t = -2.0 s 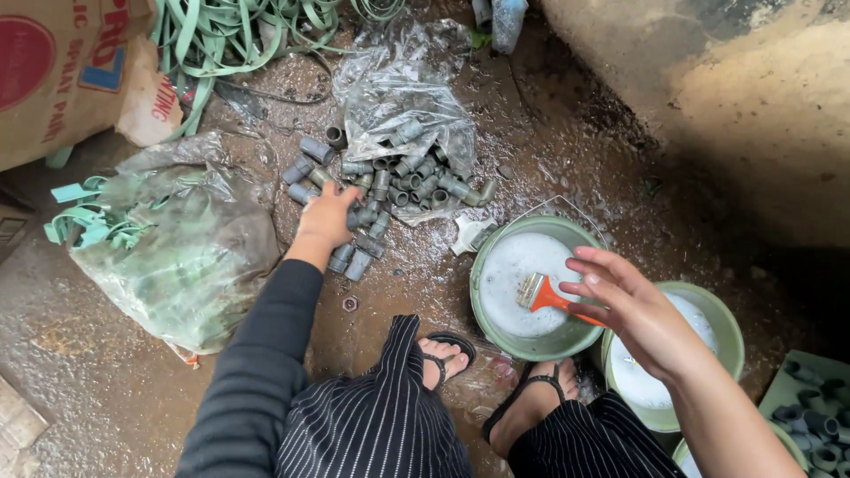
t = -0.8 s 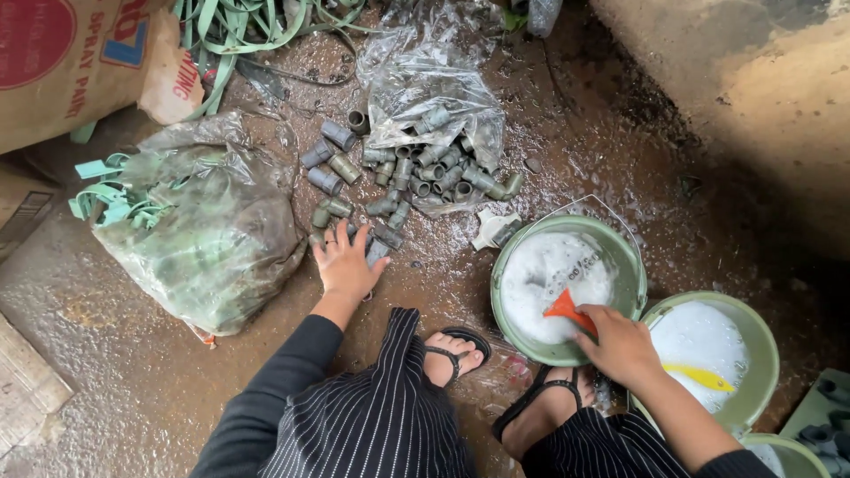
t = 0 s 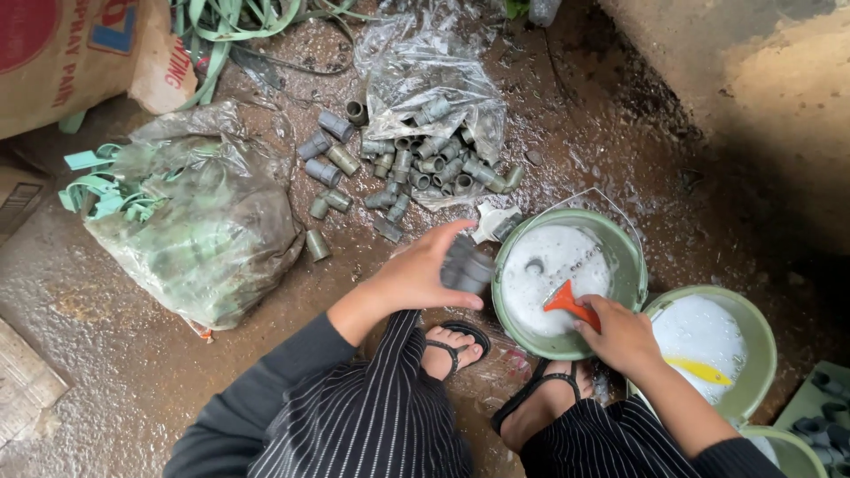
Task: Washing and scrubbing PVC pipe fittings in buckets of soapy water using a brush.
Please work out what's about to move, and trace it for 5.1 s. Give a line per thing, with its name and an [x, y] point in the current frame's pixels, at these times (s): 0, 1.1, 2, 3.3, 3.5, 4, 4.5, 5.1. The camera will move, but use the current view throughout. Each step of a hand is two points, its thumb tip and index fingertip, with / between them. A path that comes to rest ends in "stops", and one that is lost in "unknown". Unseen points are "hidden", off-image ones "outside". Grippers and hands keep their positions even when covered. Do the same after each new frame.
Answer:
orange-handled paintbrush: [568, 301] [575, 302] [577, 305] [573, 301] [573, 299] [572, 298] [583, 315] [570, 301]
handful of gray PVC fittings: [466, 266] [524, 264] hidden hidden hidden hidden hidden hidden
olive PVC coupling: [341, 158] [341, 158] [341, 158] [341, 158] [341, 158] [356, 164] [555, 289] hidden
blue-gray PVC coupling: [313, 145] [313, 145] [313, 145] hidden hidden [325, 150] [564, 252] hidden
blue-gray PVC coupling: [321, 170] [321, 170] [321, 170] [321, 170] [321, 170] [321, 170] [321, 170] [337, 159]
left hand: [485, 298]/[466, 227] [425, 301]/[432, 280] [453, 285]/[455, 262] [337, 177]/[330, 149] [329, 164]/[331, 154] [343, 168]/[342, 160] [406, 201]/[404, 177] [348, 161]/[323, 151]

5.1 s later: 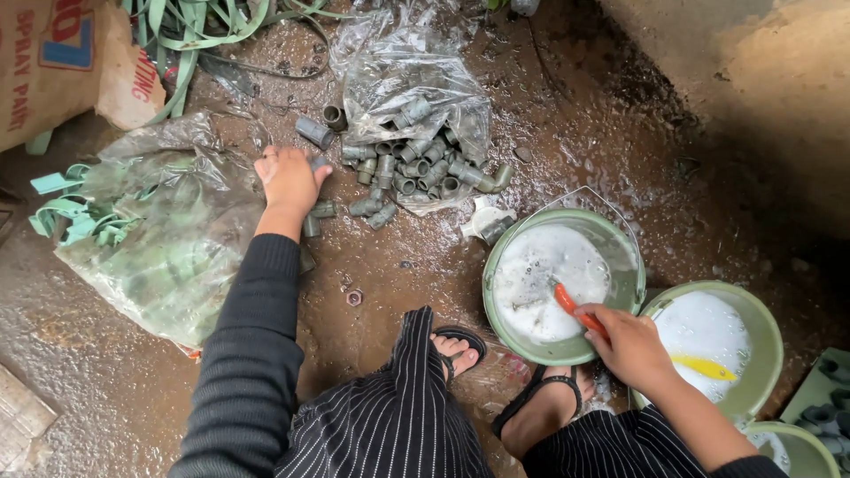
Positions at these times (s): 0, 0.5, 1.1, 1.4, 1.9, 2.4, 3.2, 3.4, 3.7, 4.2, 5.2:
blue-gray PVC coupling: [319, 166] [359, 128] [551, 313] [551, 313] [551, 313] hidden hidden hidden hidden hidden hidden
blue-gray PVC coupling: [313, 131] [313, 131] [316, 133] [314, 138] [536, 232] hidden hidden hidden hidden hidden hidden
dark olive PVC fitting: [335, 117] [335, 117] [335, 117] [335, 117] [335, 117] [335, 117] [335, 117] [335, 117] [335, 117] [329, 118] [512, 277]
olive PVC coupling: [305, 262] [305, 262] [305, 262] [305, 262] [305, 262] [403, 264] [571, 267] [559, 264] hidden hidden hidden
left hand: [330, 167]/[304, 158] [383, 138]/[373, 119] [333, 138]/[312, 111] [322, 142]/[306, 133] [477, 224]/[482, 172] [320, 262]/[294, 211] [399, 217]/[378, 180] [391, 188]/[360, 185] [382, 180]/[361, 185] [340, 141]/[328, 139] [323, 228]/[301, 222]
right hand: [584, 331]/[576, 312] [585, 331]/[578, 310] [590, 335]/[595, 293] stops

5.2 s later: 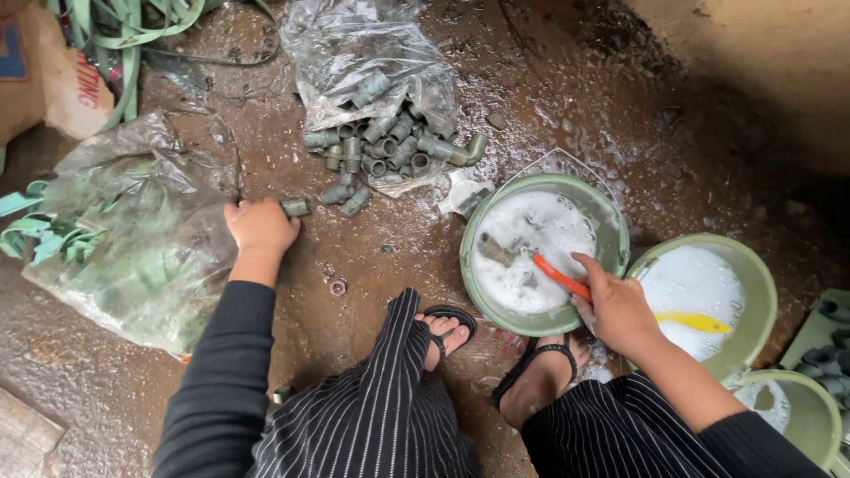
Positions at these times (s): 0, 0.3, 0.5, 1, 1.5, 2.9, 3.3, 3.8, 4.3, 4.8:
orange-handled paintbrush: [552, 272] [551, 272] [552, 272] [551, 272] [552, 273] [565, 271] [598, 246] [611, 273] [602, 294] [592, 276]
olive PVC elbow fitting: [294, 207] [452, 250] [513, 245] hidden hidden hidden hidden hidden hidden hidden
small gray PVC fitting pair: [347, 198] [347, 198] [350, 199] [358, 200] [379, 212] hidden hidden hidden hidden hidden
olive PVC elbow fitting: [470, 151] [470, 151] [470, 151] [470, 151] [470, 151] [475, 142] [557, 226] hidden hidden hidden
left hand: [299, 220]/[276, 216] [436, 241]/[428, 227] [397, 218]/[379, 206] [360, 218]/[330, 189] [374, 228]/[363, 204] [479, 170]/[459, 157] [529, 259]/[523, 234] [540, 261]/[538, 228] [533, 304]/[548, 266] [532, 253]/[546, 222]
right hand: [577, 301]/[578, 260] [575, 301]/[576, 261] [574, 302]/[575, 262] [576, 304]/[576, 264] [577, 302]/[576, 265] [592, 295]/[583, 273] [609, 283]/[605, 261] [627, 303]/[615, 289] [625, 326]/[610, 300] [634, 314]/[609, 283]

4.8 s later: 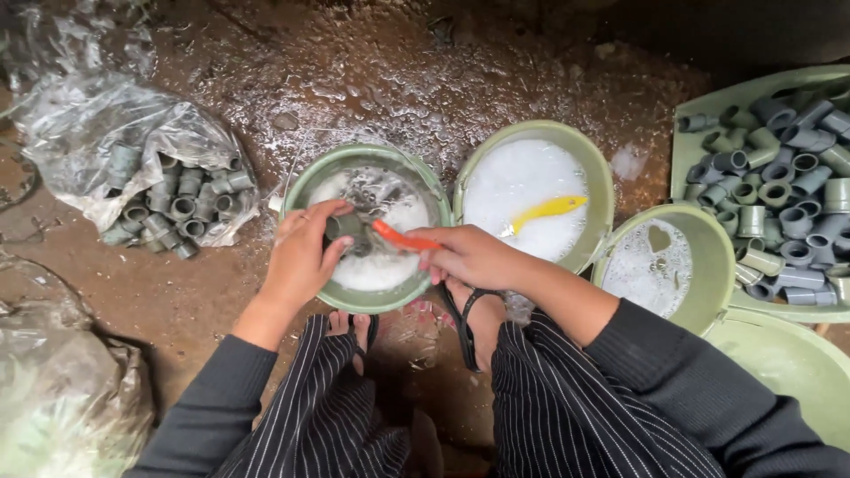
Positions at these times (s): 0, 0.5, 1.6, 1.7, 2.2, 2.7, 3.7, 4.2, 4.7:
orange-handled paintbrush: [396, 236] [348, 273] stops
yellow-handled paintbrush: [543, 210] [543, 210] [543, 210] [543, 210] [543, 210] [543, 210] [553, 197] [558, 191] [537, 206]
gray-green PVC elbow fitting: [347, 230] [336, 222] [330, 223] [330, 226] [325, 225] [322, 222] [326, 225] [331, 223] [229, 220]
left hand: [343, 241]/[338, 207] [342, 232]/[328, 209] [339, 236]/[324, 214] [338, 237]/[323, 216] [335, 236]/[320, 215] [333, 234]/[320, 215] [341, 235]/[321, 215] [341, 233]/[322, 213] [187, 239]/[207, 204]
right hand: [423, 258]/[403, 238] [365, 226]/[394, 193] [351, 179]/[368, 194] [349, 203]/[368, 211] [319, 193]/[356, 221] [355, 179]/[374, 196] [516, 239]/[521, 231] [547, 205]/[556, 204] [319, 237]/[325, 217]

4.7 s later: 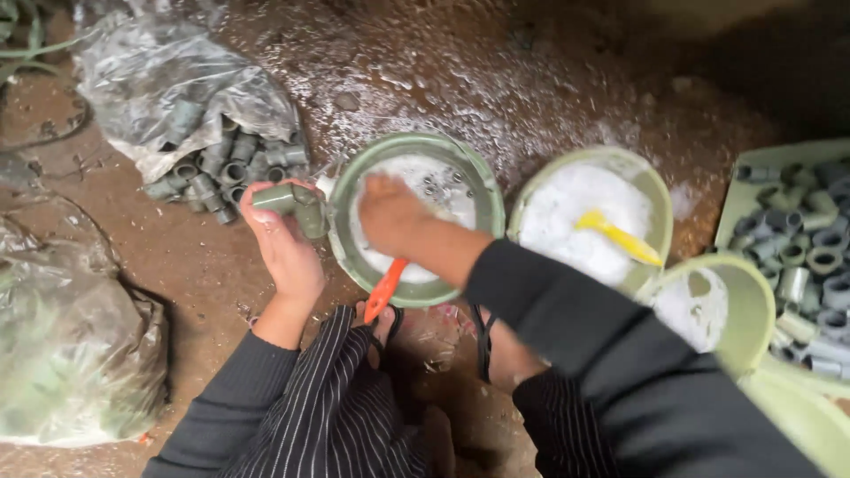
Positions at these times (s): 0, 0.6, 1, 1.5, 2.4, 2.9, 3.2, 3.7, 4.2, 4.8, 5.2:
orange-handled paintbrush: [388, 283] [388, 283] [388, 283] [429, 248] [619, 313] hidden hidden hidden hidden hidden [589, 373]
gray-green PVC elbow fitting: [295, 203] [297, 222] [290, 221] [300, 222] [421, 262] [301, 115] [408, 183] [369, 199] [376, 224] [317, 256] [312, 245]
left hand: [255, 217]/[274, 182] [256, 226]/[277, 204] [252, 225]/[274, 204] [275, 221]/[287, 203] [411, 233]/[413, 209] [257, 84]/[332, 71] [271, 139]/[390, 103] unknown
right hand: [365, 227]/[373, 207] [410, 200]/[411, 196] [402, 249]/[397, 249] [414, 221]/[401, 207] [612, 283]/[601, 249] unknown

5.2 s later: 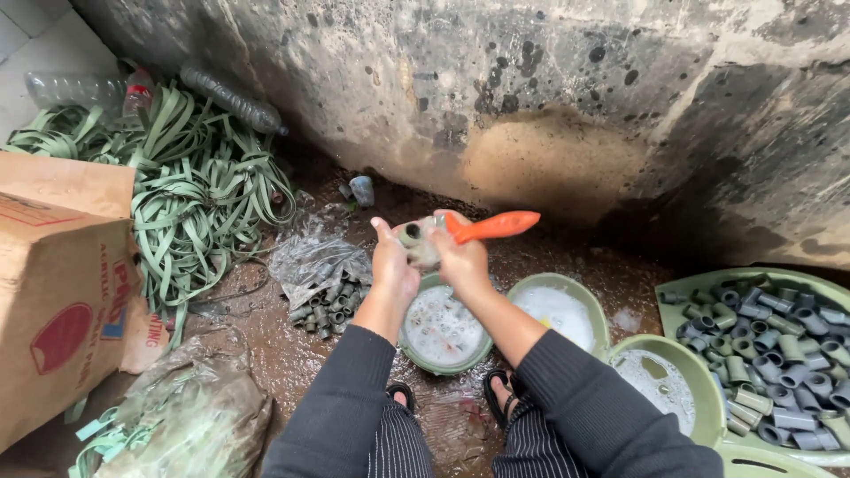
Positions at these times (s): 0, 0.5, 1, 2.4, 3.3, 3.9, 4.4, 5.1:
orange-handled paintbrush: [470, 231] [475, 221] [468, 234] [452, 248] [480, 229] [433, 306] [440, 315] [440, 315]
gray-green PVC elbow fitting: [414, 239] [420, 241] [416, 241] [411, 239] [397, 224] [392, 231] [389, 253] [407, 240]
left hand: [372, 222]/[420, 222] [377, 217]/[428, 222] [397, 204]/[432, 220] [391, 209]/[432, 238] [388, 215]/[403, 218] [409, 235]/[392, 228] [386, 237]/[390, 248] [378, 221]/[398, 227]
right hand: [431, 232]/[438, 216] [441, 231]/[448, 212] [435, 225]/[439, 203] [432, 242]/[429, 222] [450, 236]/[446, 214] [450, 327]/[455, 319] [437, 333]/[437, 335] [441, 260]/[438, 255]

